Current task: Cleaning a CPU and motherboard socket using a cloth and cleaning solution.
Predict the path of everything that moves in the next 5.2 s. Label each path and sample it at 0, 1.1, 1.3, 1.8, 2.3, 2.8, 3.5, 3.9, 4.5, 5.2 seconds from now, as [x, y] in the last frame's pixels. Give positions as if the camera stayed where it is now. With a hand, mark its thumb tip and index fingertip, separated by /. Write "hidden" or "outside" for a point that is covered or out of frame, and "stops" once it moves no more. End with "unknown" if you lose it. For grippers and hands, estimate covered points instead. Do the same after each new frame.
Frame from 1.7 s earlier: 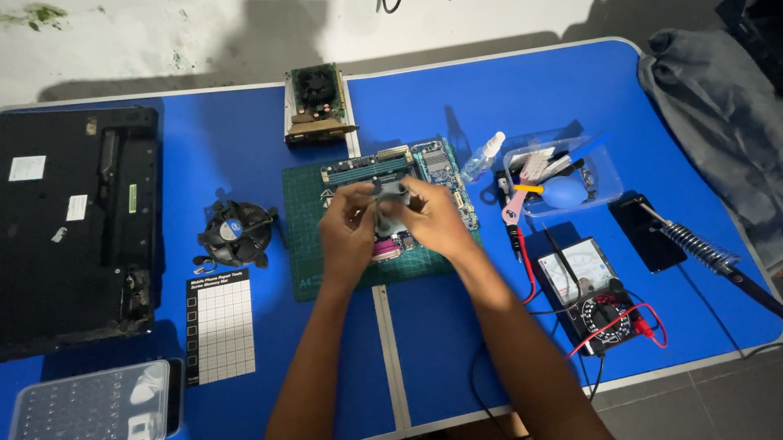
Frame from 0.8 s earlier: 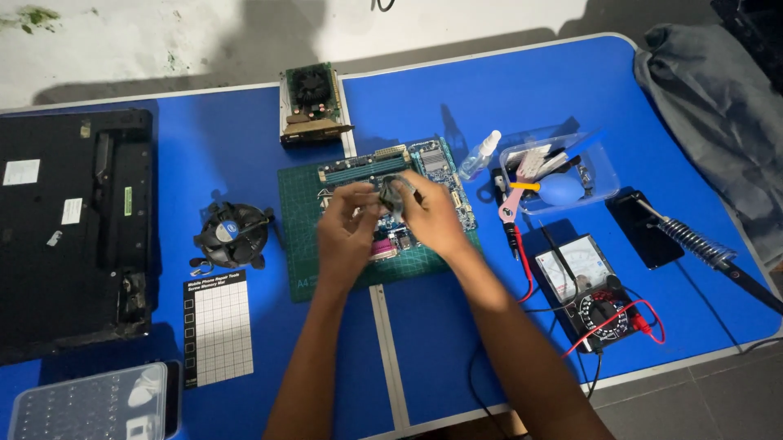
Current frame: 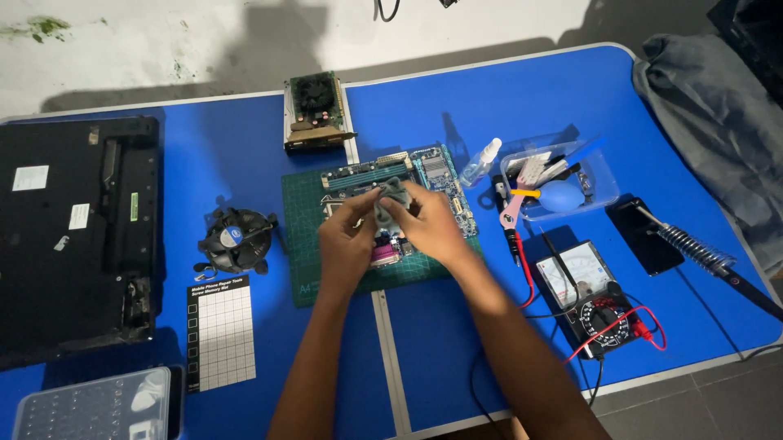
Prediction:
grey cleaning cloth: [391, 202] [394, 199] [388, 206] [401, 187] [397, 193] [394, 197] [388, 196] [387, 196] [393, 186] [382, 190]
left hand: [379, 212]/[380, 191] [382, 213]/[382, 194] [380, 213]/[382, 196] [368, 206]/[363, 186] [382, 211]/[375, 188] [373, 210]/[371, 187] stops
right hand: [382, 204]/[380, 209] [395, 185]/[391, 218] [380, 199]/[389, 227] [416, 176]/[400, 192] [390, 201]/[382, 191] [382, 201]/[378, 198] [399, 205]/[385, 196] [392, 206]/[384, 201] [396, 197]/[433, 181] [393, 203]/[388, 191]

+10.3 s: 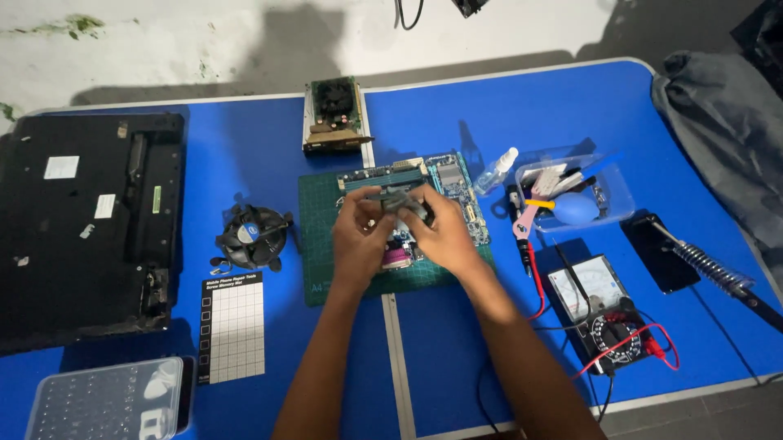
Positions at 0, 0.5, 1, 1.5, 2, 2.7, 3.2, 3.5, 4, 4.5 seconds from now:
right hand: [401, 209]/[403, 208] [399, 206]/[398, 212] [392, 203]/[397, 212] [402, 211]/[400, 206] [400, 207]/[401, 218] [399, 205]/[402, 217] [400, 201]/[411, 225] [404, 206]/[405, 218] [403, 209]/[401, 208] [407, 208]/[401, 212]

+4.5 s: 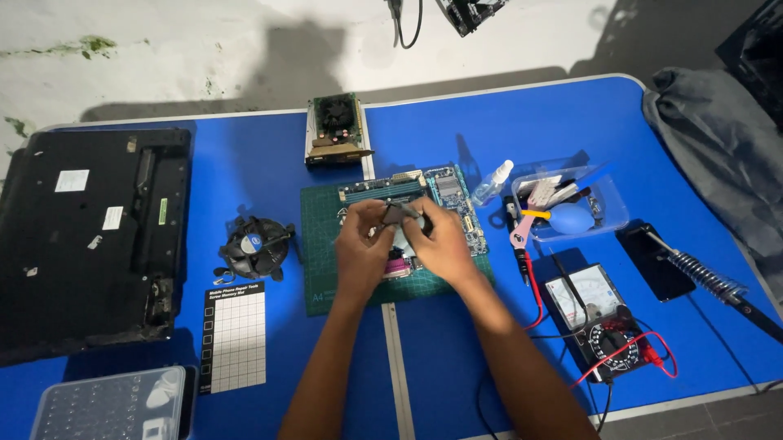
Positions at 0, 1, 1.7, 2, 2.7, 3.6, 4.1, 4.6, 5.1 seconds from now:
grey cleaning cloth: [406, 221] [407, 219] [406, 206] [409, 206] [405, 202] [397, 213] [401, 224] [398, 214] [397, 212]
small square CPU chip: [393, 215] [395, 212] [390, 212] [384, 214] [371, 219] [386, 220] [389, 221] stops
left hand: [394, 230]/[383, 203] [393, 226]/[382, 201] [388, 221]/[387, 203] [405, 230]/[396, 206] [381, 218]/[370, 199] [391, 225]/[384, 208] [396, 230]/[383, 200] stops
right hand: [407, 219]/[401, 223] [407, 216]/[404, 216] [399, 220]/[406, 201] [408, 213]/[409, 198] [396, 215]/[417, 212] [403, 220]/[401, 223] [410, 213]/[406, 224] [406, 212]/[410, 222] [402, 221]/[412, 225]

